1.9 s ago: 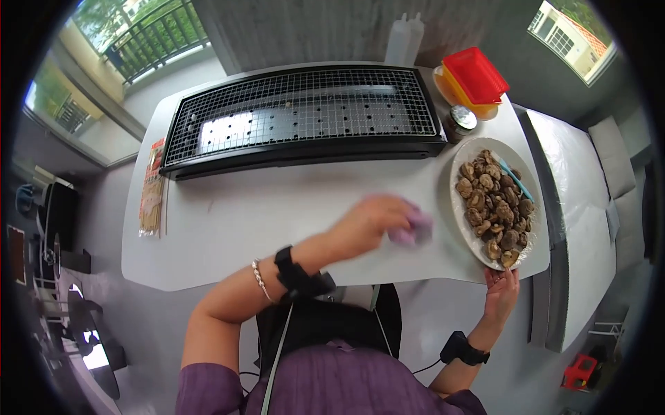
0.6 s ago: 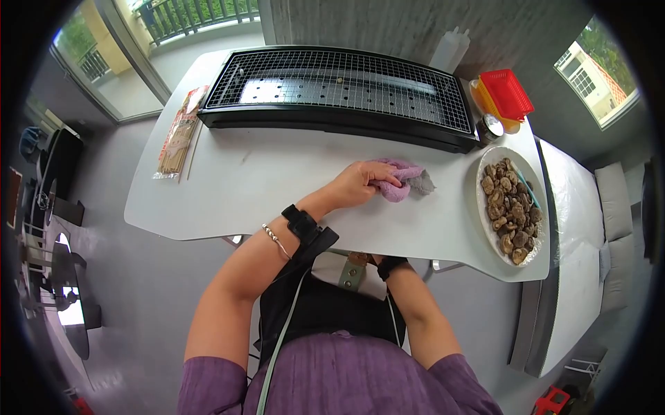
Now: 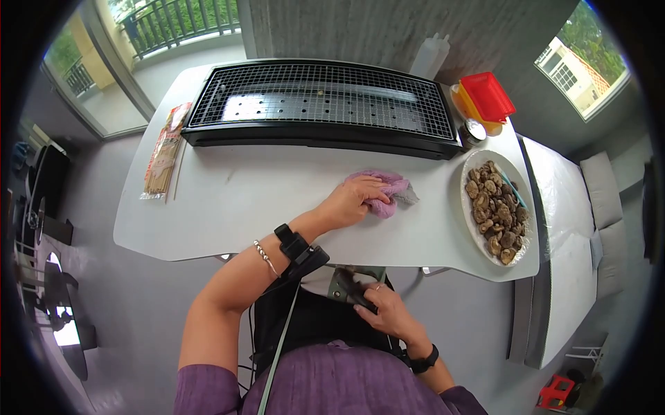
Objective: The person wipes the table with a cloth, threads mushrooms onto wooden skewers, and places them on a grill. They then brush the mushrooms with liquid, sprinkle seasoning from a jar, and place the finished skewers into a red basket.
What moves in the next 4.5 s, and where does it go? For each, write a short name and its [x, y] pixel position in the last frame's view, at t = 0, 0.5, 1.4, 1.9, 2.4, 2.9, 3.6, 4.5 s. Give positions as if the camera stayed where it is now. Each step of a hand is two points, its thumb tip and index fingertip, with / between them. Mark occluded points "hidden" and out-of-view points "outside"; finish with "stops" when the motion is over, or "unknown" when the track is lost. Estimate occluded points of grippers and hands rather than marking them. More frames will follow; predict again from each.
purple and grey cloth: [387, 193] [432, 237] [438, 194] [447, 181] [487, 195] [436, 274] [302, 199] [121, 216]
white plate of mushrooms: [496, 209] [496, 209] [501, 203] [503, 214] [525, 241] [513, 195] [503, 198] [504, 196]
left hand: [363, 206]/[387, 200] [411, 233]/[430, 237] [441, 203]/[456, 198] [454, 196]/[469, 188] [496, 212]/[503, 203] [438, 263]/[463, 271] [272, 179]/[282, 170] [135, 187]/[124, 180]
right hand: [357, 308]/[368, 303] [329, 308]/[326, 297] [497, 256]/[493, 250] [505, 269]/[504, 264] [525, 302]/[524, 296] [525, 248]/[524, 244] [516, 259]/[512, 249] [522, 247]/[532, 234]

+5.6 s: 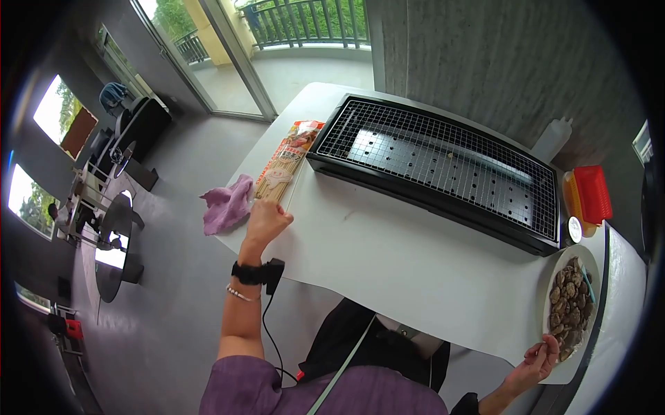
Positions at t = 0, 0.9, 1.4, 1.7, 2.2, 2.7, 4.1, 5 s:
white plate of mushrooms: [570, 305] [587, 305] [567, 305] [573, 307] stops
wooden skewer: [294, 187] [566, 346] [590, 344] [589, 350] [588, 359] [571, 340] [544, 331] [540, 336]
brown shiitake mushroom: hidden hidden hidden hidden hidden [589, 305] [580, 298] [566, 315]
left hand: [286, 215]/[280, 218] [493, 349]/[502, 342] [532, 317]/[538, 302] [551, 309]/[554, 294] [576, 317]/[584, 317] [589, 301]/[591, 297] [576, 297]/[581, 291] [563, 319]/[567, 310]
right hand: [546, 346]/[551, 336] [549, 346]/[537, 346] [572, 354]/[575, 352] [567, 360]/[571, 357] [569, 377]/[566, 375] [552, 371]/[560, 360] [530, 366]/[542, 353] [528, 371]/[536, 356]

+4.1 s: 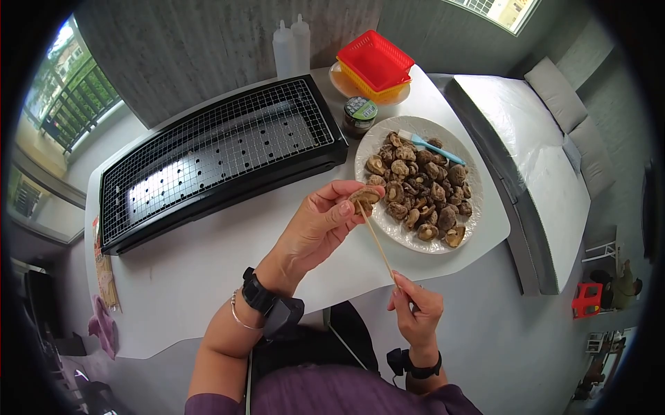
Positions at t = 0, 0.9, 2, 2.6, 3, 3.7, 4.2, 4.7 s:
wooden skewer: [378, 247] [380, 255] [458, 239] [458, 236] [457, 235] [468, 238] [485, 244] [479, 240]
brown shiitake mushroom: [365, 197] [378, 221] [461, 227] [460, 226] [460, 225] [471, 226] [490, 233] [482, 229]
left hand: [347, 205]/[363, 186] [372, 231]/[375, 214] [396, 212]/[398, 200] [382, 198]/[387, 181] [388, 199]/[399, 182] [417, 213]/[413, 206] [433, 238]/[436, 220] [427, 247]/[435, 234]
right hand: [395, 291]/[394, 273] [398, 299]/[391, 279] [448, 284]/[450, 266] [449, 282]/[451, 263] [448, 281]/[449, 262] [457, 280]/[458, 262] [472, 283]/[473, 267] [467, 280]/[468, 263]

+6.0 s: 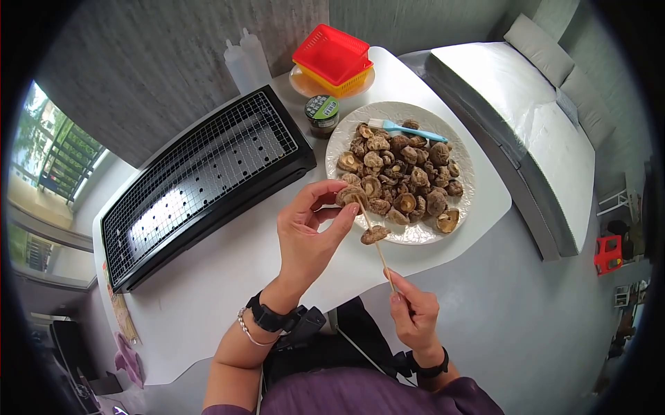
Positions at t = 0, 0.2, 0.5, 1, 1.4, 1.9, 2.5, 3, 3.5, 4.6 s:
wooden skewer: [377, 246] [374, 247] [382, 257] [383, 266] [382, 266] [386, 264] [394, 232] [409, 238] [462, 247] [382, 239]
brown shiitake mushroom: [375, 234] [371, 236] [382, 258] [383, 272] [383, 273] [388, 279] [393, 232] [415, 250] [462, 240] [385, 255]
brown shiitake mushroom: [351, 197] [351, 201] [366, 219] [369, 235] [371, 241] [381, 256] [389, 215] [404, 218] [460, 210] [373, 224]
left hand: [356, 209]/[346, 183] [353, 214]/[345, 188] [359, 228]/[359, 212] [366, 249]/[369, 240] [366, 255]/[368, 247] [373, 268]/[383, 260] [375, 236]/[369, 202] [407, 239]/[401, 204] [419, 189]/[425, 172] [352, 198]/[349, 180]
right hand: [392, 294]/[389, 270] [391, 295]/[387, 271] [391, 292]/[382, 271] [389, 294]/[377, 284] [388, 294]/[377, 284] [390, 291]/[378, 284] [404, 282]/[400, 258] [414, 283]/[413, 259] [459, 272]/[459, 248] [394, 287]/[389, 263]

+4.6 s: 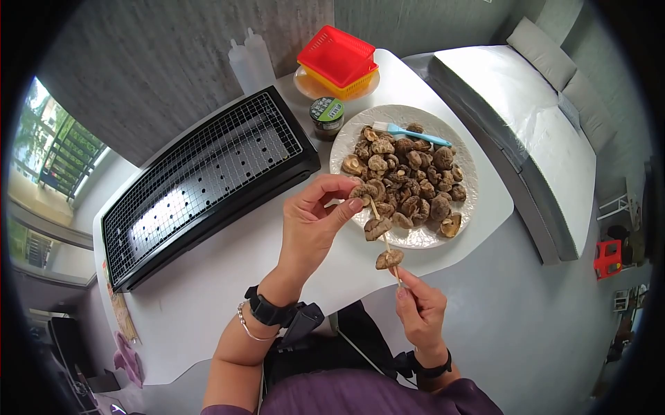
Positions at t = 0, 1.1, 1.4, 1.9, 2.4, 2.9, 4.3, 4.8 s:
wooden skewer: [387, 244] [383, 274] [380, 269] [383, 269] [372, 260] [368, 257] [338, 259] [331, 263]
brown shiitake mushroom: [390, 259] [386, 288] [384, 286] [385, 281] [372, 274] [370, 271] [340, 274] [333, 278]
brown shiitake mushroom: [378, 228] [368, 259] [367, 255] [368, 249] [357, 241] [357, 237] [332, 254] [323, 257]
small brown shiitake mushroom: [364, 193] [354, 222] [349, 216] [358, 223] [346, 218] [343, 218] [316, 234] [301, 209]
left hand: [358, 203]/[356, 184] [345, 233]/[345, 216] [341, 228]/[339, 207] [346, 231]/[355, 219] [337, 229]/[348, 213] [350, 235]/[357, 218] [321, 232]/[322, 224] [308, 220]/[306, 209]
right hand: [398, 291]/[394, 267] [401, 316]/[391, 292] [394, 314]/[388, 289] [397, 311]/[389, 285] [387, 305]/[381, 277] [383, 300]/[380, 276] [361, 302]/[355, 275] [357, 304]/[351, 275]

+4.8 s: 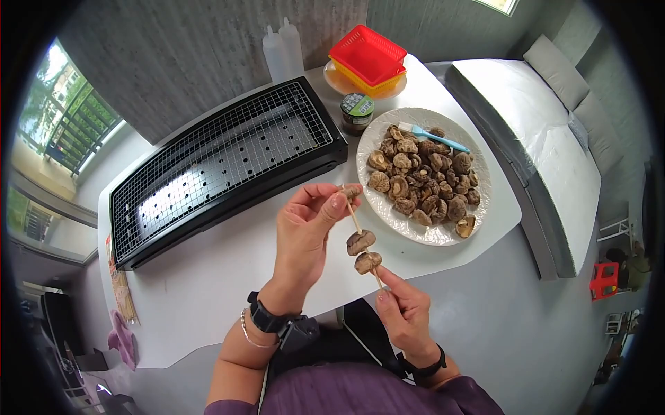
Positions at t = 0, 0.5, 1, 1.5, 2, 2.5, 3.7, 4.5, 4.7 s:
wooden skewer: [365, 249] [365, 252] [363, 253] [348, 250] [268, 238] [157, 206] [163, 206] stops
brown shiitake mushroom: [368, 262] [370, 268] [368, 268] [349, 260] [273, 247] [153, 178] stops
brown shiitake mushroom: [361, 242] [362, 247] [360, 247] [343, 241] [264, 230] [155, 166] stops
small brown shiitake mushroom: [350, 192] [351, 206] [344, 211] [337, 214] [251, 197] [154, 153] stops
left hand: [349, 205]/[345, 195] [339, 205]/[343, 198] [342, 218]/[336, 210] [328, 216]/[326, 215] [215, 211]/[217, 201] [147, 287]/[143, 272] [229, 264]/[232, 256] [119, 290]/[117, 292] [125, 288]/[122, 289]
right hand: [382, 293]/[378, 264] [383, 295]/[378, 266] [378, 297]/[373, 269] [363, 293]/[356, 261] [302, 284]/[293, 274] [153, 204]/[157, 201] [455, 152]/[456, 148] [407, 175]/[404, 166] [390, 185]/[386, 176]

